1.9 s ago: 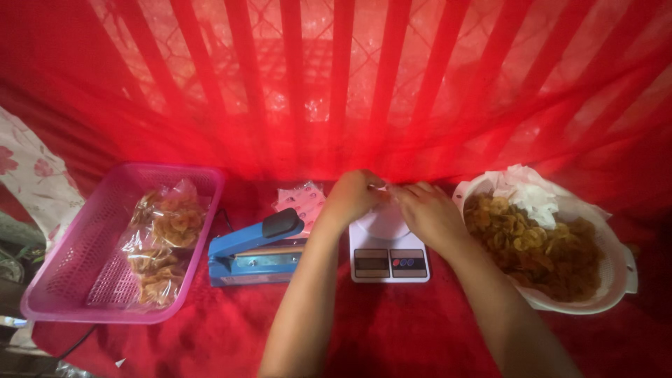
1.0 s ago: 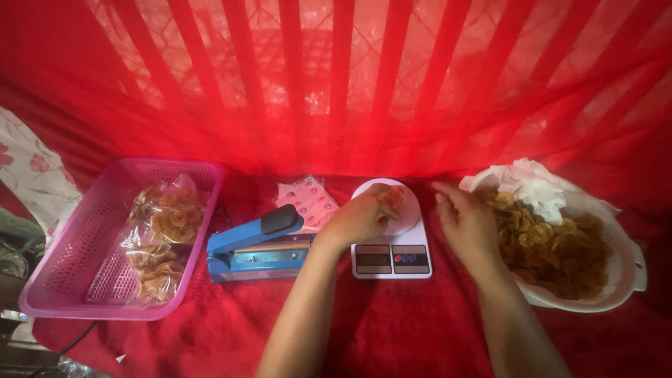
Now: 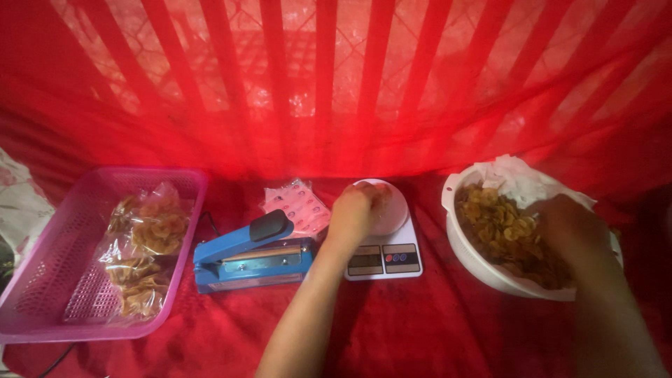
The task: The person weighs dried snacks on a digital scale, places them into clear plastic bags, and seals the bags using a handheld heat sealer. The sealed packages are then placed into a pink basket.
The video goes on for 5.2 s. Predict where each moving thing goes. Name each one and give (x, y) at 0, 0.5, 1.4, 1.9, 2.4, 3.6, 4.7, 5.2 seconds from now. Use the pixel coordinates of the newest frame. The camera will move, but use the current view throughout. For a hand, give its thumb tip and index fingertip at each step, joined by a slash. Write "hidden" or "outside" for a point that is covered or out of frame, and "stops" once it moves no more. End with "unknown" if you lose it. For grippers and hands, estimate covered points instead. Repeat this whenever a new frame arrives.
clear plastic bag of snack chips: (380, 197) (384, 213) (382, 208) (380, 205) (371, 199) (379, 192) (384, 185) (371, 185)
left hand: (382, 197)/(380, 196) (378, 209)/(389, 189) (375, 204)/(386, 190) (371, 208)/(386, 197) (355, 183)/(365, 171) (357, 201)/(363, 190) (369, 177)/(356, 150) (356, 170)/(354, 165)
right hand: (543, 222)/(527, 212) (519, 216)/(525, 214) (394, 202)/(390, 189) (402, 213)/(393, 199) (501, 178)/(502, 164) (406, 206)/(403, 202) (408, 169)/(408, 146) (380, 178)/(374, 173)

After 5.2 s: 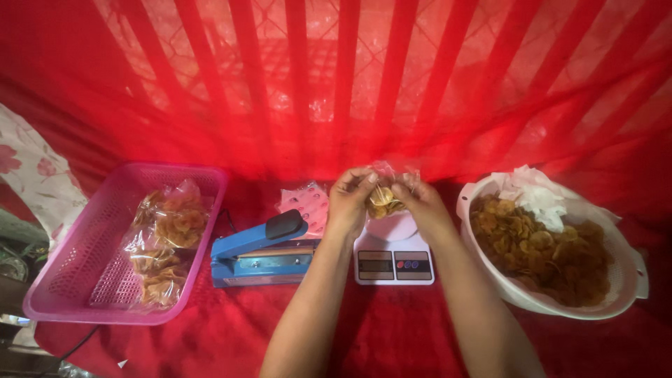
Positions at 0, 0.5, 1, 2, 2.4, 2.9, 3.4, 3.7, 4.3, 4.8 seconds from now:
clear plastic bag of snack chips: (386, 193) (386, 185) (389, 195) (386, 195) (388, 197) (392, 193) (385, 196) (380, 200) (271, 232) (273, 233)
left hand: (372, 178)/(371, 173) (369, 175)/(375, 179) (372, 179)/(385, 187) (369, 177)/(377, 182) (370, 177)/(376, 185) (367, 176)/(372, 177) (366, 178)/(370, 178) (338, 207)/(338, 200) (270, 283)/(261, 262) (272, 278)/(267, 260)
right hand: (395, 186)/(389, 181) (425, 175)/(407, 171) (411, 179)/(404, 178) (406, 180)/(401, 172) (407, 180)/(398, 174) (420, 172)/(406, 174) (406, 181)/(397, 178) (386, 179)/(375, 178) (291, 265)/(272, 263) (296, 272)/(277, 265)

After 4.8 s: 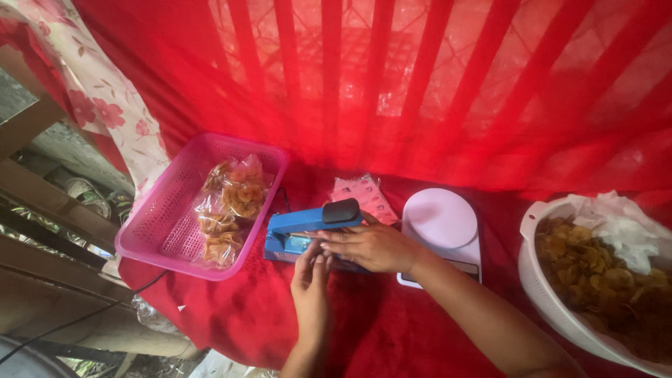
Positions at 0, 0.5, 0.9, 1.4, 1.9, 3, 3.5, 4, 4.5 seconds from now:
left hand: (320, 258)/(317, 241) (326, 259)/(314, 244) (329, 257)/(311, 244) (332, 257)/(313, 244) (337, 257)/(315, 244) (337, 257)/(314, 244) (335, 256)/(308, 243) (311, 251)/(304, 244) (318, 250)/(315, 240)
right hand: (343, 257)/(326, 247) (350, 266)/(331, 239) (349, 263)/(331, 233) (370, 221)/(355, 188) (359, 239)/(353, 217) (365, 242)/(352, 225) stops

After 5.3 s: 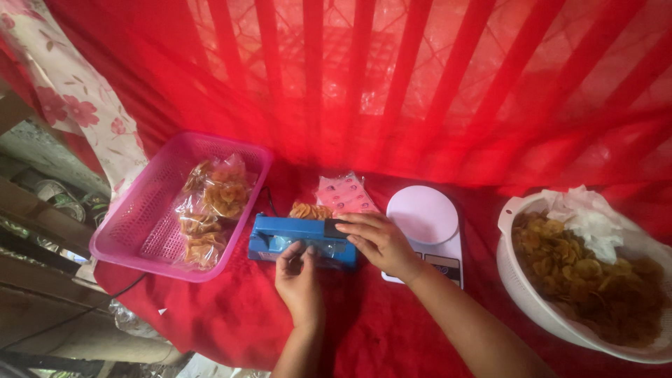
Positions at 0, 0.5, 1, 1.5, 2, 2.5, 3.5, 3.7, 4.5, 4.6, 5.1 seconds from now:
clear plastic bag of snack chips: (310, 214) (305, 217) (305, 216) (311, 215) (311, 215) (309, 216) (308, 213) (309, 213) (363, 226) (393, 229) (439, 217)
left hand: (310, 250)/(301, 245) (312, 246)/(295, 238) (314, 245)/(294, 239) (315, 247)/(294, 242) (297, 257)/(288, 253) (307, 245)/(315, 251) (311, 244)/(320, 253) (312, 245)/(321, 251) (357, 222)/(366, 226) (387, 216)/(395, 222) (429, 213)/(427, 196)
right hand: (347, 238)/(338, 225) (343, 230)/(330, 216) (338, 226)/(326, 215) (346, 239)/(334, 224) (349, 244)/(339, 229) (344, 240)/(337, 230) (343, 239)/(337, 228) (345, 238)/(337, 226) (379, 235)/(374, 190) (392, 239)/(390, 203) (438, 222)/(432, 209)

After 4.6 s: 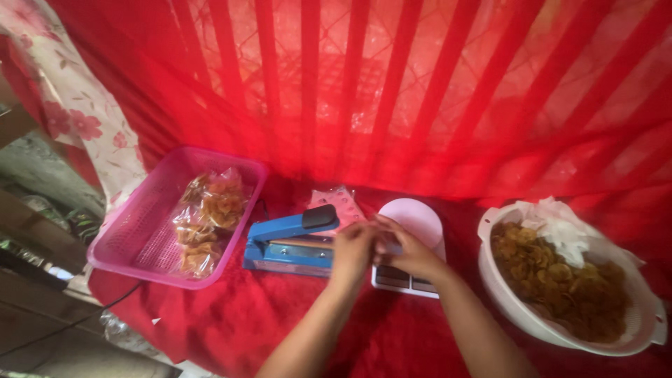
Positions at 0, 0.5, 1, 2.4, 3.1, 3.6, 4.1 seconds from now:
clear plastic bag of snack chips: (380, 242) (424, 229) (427, 232) (246, 174) stops
clear plastic bag: hidden hidden hidden hidden (343, 211) (405, 242) (423, 227)
left hand: (374, 229)/(382, 234) (414, 226)/(411, 210) (420, 232)/(424, 220) (348, 223)/(357, 226) (368, 230)/(364, 216) (399, 237)/(395, 235) (405, 215)/(402, 218)
right hand: (379, 252)/(376, 217) (423, 235)/(417, 223) (427, 230)/(418, 223) (433, 229)/(418, 223) (428, 232)/(413, 226) (410, 250)/(403, 234) (456, 220)/(429, 217)

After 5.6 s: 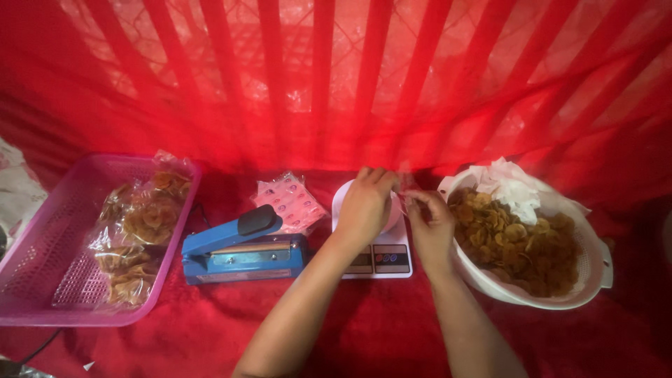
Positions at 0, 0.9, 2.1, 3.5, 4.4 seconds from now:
clear plastic bag: (402, 192) (393, 201) (406, 210) (398, 212) (398, 207)
right hand: (409, 203)/(408, 193) (405, 211)/(404, 191) (527, 216)/(526, 207) (408, 203)/(410, 190) (531, 193)/(533, 192)

